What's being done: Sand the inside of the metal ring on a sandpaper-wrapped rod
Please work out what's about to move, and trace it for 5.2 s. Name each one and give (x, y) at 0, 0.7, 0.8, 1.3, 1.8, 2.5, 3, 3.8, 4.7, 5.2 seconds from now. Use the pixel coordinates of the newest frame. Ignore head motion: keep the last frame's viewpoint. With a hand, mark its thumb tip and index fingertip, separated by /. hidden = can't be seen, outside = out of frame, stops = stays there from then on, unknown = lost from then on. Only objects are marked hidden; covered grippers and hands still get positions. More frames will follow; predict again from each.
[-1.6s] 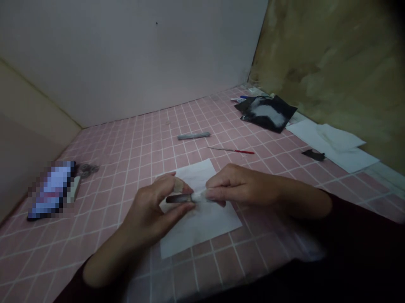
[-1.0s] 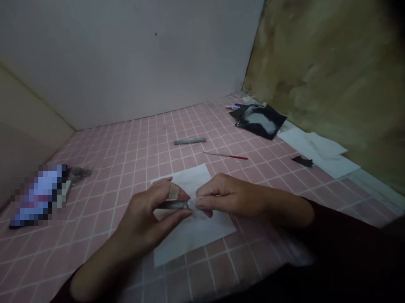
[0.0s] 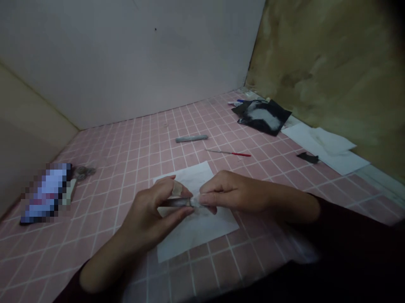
metal ring: (191, 202) (193, 203) (194, 202) (191, 204) (182, 194) (190, 200) (186, 199) (190, 200) (182, 195) (191, 204)
sandpaper-wrapped rod: (190, 202) (192, 203) (193, 202) (192, 206) (198, 193) (194, 199) (198, 196) (195, 199) (196, 196) (192, 204)

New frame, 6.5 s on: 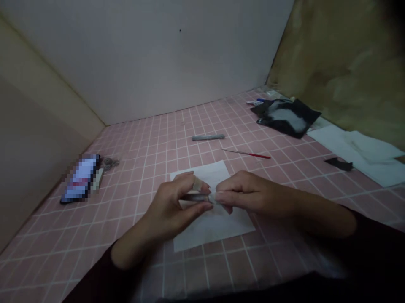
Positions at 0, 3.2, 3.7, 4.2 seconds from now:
metal ring: (209, 199) (200, 191) (205, 202) (204, 194)
left hand: (204, 202)/(202, 191) (205, 200)/(201, 191) (211, 211)/(210, 204) (207, 204)/(204, 195)

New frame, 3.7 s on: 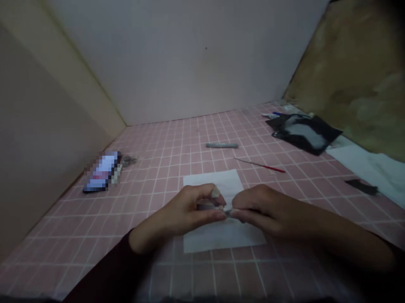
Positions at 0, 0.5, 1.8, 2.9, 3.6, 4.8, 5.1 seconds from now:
metal ring: (221, 208) (221, 200) (214, 196) (224, 206) (226, 209) (214, 199) (211, 197)
sandpaper-wrapped rod: (224, 210) (230, 201) (230, 200) (226, 206) (226, 209) hidden hidden
left hand: (228, 216)/(226, 210) (224, 210)/(221, 201) (220, 206)/(217, 197) (220, 209)/(218, 201) (223, 212)/(220, 203) stops
right hand: (234, 215)/(253, 225) (239, 206)/(256, 225) (240, 208)/(257, 225) stops

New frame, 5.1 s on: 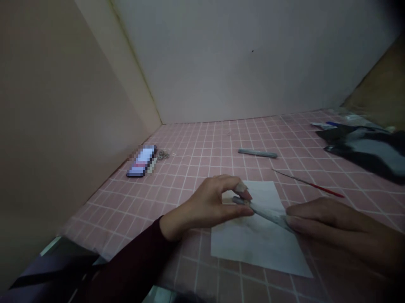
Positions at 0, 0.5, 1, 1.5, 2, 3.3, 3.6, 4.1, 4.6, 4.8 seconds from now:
metal ring: (249, 205) (262, 225) (250, 206) (262, 220) (263, 217) (255, 207) (253, 205) (262, 217) (256, 207) (261, 215)

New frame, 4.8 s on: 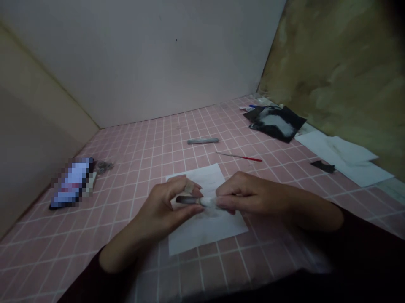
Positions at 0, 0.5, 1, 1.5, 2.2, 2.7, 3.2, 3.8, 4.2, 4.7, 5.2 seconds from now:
metal ring: (201, 201) (200, 201) (199, 200) (204, 203) (206, 207) (195, 197) (205, 204) (205, 204) (205, 204) (203, 209) (202, 202)
sandpaper-wrapped rod: (207, 202) (203, 201) (207, 202) (204, 204) (205, 207) (209, 200) (205, 205) (205, 204) (206, 205) (205, 210) (205, 203)
left hand: (200, 206)/(197, 197) (200, 206)/(198, 197) (200, 206)/(197, 197) (202, 208)/(200, 199) (204, 211)/(202, 202) (201, 207)/(199, 198) (202, 209)/(200, 200) (203, 208)/(200, 199) (207, 212)/(204, 202) (207, 216)/(206, 209) (202, 208)/(201, 198)
right hand: (217, 204)/(235, 216) (216, 205)/(233, 217) (217, 206)/(234, 218) (217, 206)/(233, 218) (218, 208)/(234, 220) (217, 207)/(234, 219) (217, 206)/(232, 218) (217, 205)/(232, 219) (215, 208)/(230, 221) (215, 216)/(232, 223) (216, 206)/(233, 220)

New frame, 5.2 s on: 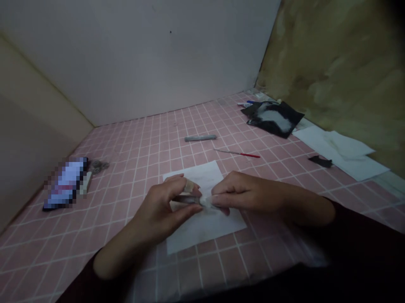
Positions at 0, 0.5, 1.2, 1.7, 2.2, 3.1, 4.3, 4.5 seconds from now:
metal ring: (199, 200) (201, 200) (199, 200) (194, 195) (199, 200) (198, 198) (184, 187) (187, 185)
sandpaper-wrapped rod: (202, 201) (202, 200) (199, 200) (205, 196) (199, 200) (198, 198) (208, 161) (208, 160)
left hand: (200, 206)/(199, 196) (199, 206)/(197, 197) (198, 206)/(197, 197) (198, 205)/(196, 195) (198, 206)/(195, 196) (198, 204)/(195, 195) (182, 187)/(187, 179) (185, 185)/(189, 179)
right hand: (214, 204)/(232, 217) (214, 202)/(231, 216) (212, 201)/(228, 216) (212, 202)/(228, 217) (212, 200)/(228, 217) (211, 199)/(226, 216) (217, 162)/(227, 180) (215, 163)/(224, 177)

